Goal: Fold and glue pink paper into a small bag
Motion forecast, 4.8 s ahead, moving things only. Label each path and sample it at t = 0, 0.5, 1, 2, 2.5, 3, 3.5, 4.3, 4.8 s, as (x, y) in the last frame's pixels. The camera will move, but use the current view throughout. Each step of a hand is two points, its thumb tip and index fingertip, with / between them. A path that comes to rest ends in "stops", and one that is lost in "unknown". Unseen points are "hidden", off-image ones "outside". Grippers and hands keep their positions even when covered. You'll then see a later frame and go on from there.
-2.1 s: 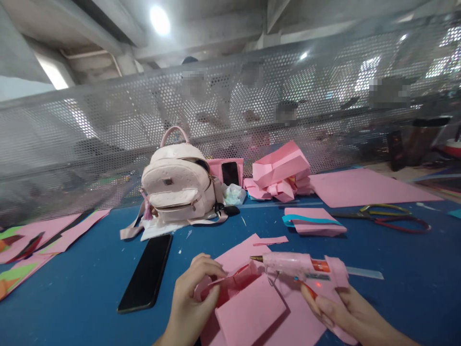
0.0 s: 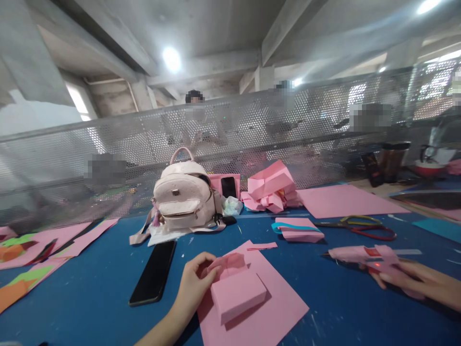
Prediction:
folded pink paper bag: (237, 288) (237, 288) (237, 289) (238, 291) (240, 298) (241, 301) (233, 258) (238, 281) (240, 296)
left hand: (219, 265)/(218, 268) (219, 266)/(219, 268) (220, 266)/(219, 268) (221, 269)/(221, 273) (223, 273)/(223, 275) (223, 273)/(223, 277) (215, 260)/(223, 266) (223, 312)/(227, 314) (232, 339)/(234, 333)

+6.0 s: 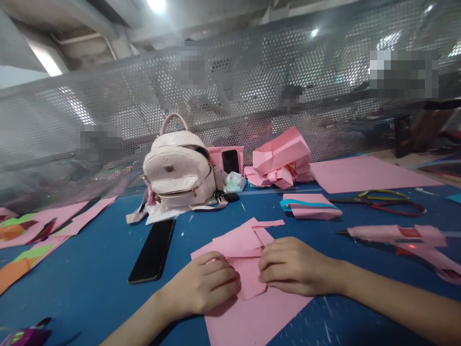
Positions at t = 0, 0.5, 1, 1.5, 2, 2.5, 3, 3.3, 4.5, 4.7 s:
left hand: (238, 287)/(243, 285) (236, 283)/(243, 284) (239, 284)/(250, 281) (240, 291)/(255, 287) (241, 294)/(257, 288) (241, 295)/(260, 289) (240, 295)/(260, 288) (237, 293)/(261, 296) (194, 219)/(192, 211) (194, 221)/(192, 214)

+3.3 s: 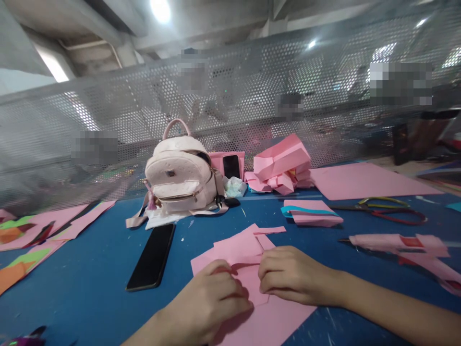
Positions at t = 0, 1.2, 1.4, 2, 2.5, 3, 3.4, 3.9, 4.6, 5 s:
folded pink paper bag: (246, 265) (245, 270) (244, 272) (262, 283) (261, 265) (246, 269) (244, 266) stops
left hand: (238, 302)/(263, 306) (194, 224)/(192, 216) (194, 226)/(192, 219) (251, 276)/(253, 286) (265, 284)/(267, 297) (247, 307)/(259, 300) (248, 305)/(257, 298) (249, 305)/(258, 298) (243, 303)/(259, 301) (240, 302)/(257, 302)
right hand: (266, 289)/(263, 294) (268, 293)/(265, 296) (268, 293)/(265, 296) (265, 294)/(268, 290) (271, 293)/(275, 294) (270, 288)/(269, 294) (266, 277)/(285, 291) (272, 287)/(281, 297) (266, 305)/(279, 314) (264, 294)/(273, 307)

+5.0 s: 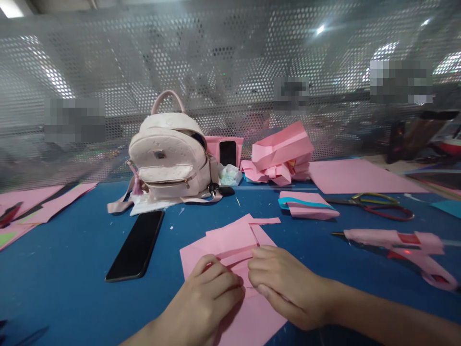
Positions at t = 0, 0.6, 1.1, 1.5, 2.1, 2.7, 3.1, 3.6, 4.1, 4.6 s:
left hand: (232, 294)/(251, 295) (232, 295)/(252, 293) (234, 297)/(252, 294) (241, 305)/(252, 295) (241, 304)/(251, 296) (242, 305)/(250, 298) (241, 301)/(252, 294) stops
right hand: (258, 287)/(266, 299) (266, 296)/(277, 301) (268, 297)/(276, 300) (253, 288)/(262, 298) (250, 292)/(257, 300) (246, 294)/(252, 297) (251, 288)/(258, 296) (252, 286)/(258, 296) (252, 286)/(261, 296) (255, 285)/(264, 296)

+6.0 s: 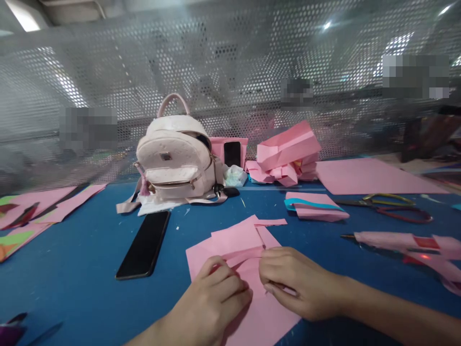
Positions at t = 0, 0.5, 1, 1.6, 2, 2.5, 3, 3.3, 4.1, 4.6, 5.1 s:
left hand: (243, 301)/(259, 294) (241, 300)/(258, 296) (243, 301)/(258, 295) (244, 302)/(258, 296) (240, 301)/(257, 296) (240, 302)/(257, 297) (240, 302)/(256, 299) (237, 299)/(254, 301) (216, 291)/(234, 296) (221, 290)/(231, 305) (219, 289)/(230, 303)
right hand: (269, 284)/(278, 293) (269, 285)/(273, 293) (264, 284)/(271, 286) (267, 292)/(277, 298) (267, 290)/(279, 297) (267, 292)/(280, 297) (269, 289)/(285, 293) (268, 291)/(284, 294) (238, 306)/(245, 307) (247, 299)/(257, 301) (260, 299)/(274, 300)

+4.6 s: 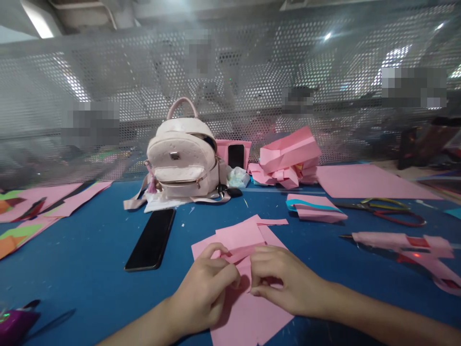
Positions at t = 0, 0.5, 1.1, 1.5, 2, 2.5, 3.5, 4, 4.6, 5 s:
folded pink paper bag: (241, 257) (243, 256) (244, 255) (243, 261) (242, 259) (244, 257) (249, 246) (247, 249) (238, 240) (216, 214)
left hand: (227, 281)/(237, 294) (226, 280)/(236, 292) (231, 279)/(240, 294) (242, 291)/(246, 298) (239, 286)/(242, 283) (235, 272)/(233, 274) (232, 235)/(234, 242) (228, 227)/(228, 237) (237, 240)/(225, 208) (213, 211)/(213, 210)
right hand: (250, 292)/(261, 293) (263, 291)/(277, 292) (260, 259)/(269, 271) (231, 208)/(223, 202) (264, 268)/(251, 264) (272, 275)/(260, 274) (262, 230)/(264, 233) (261, 219)/(261, 224) (272, 207)/(263, 202) (268, 229)/(261, 226)

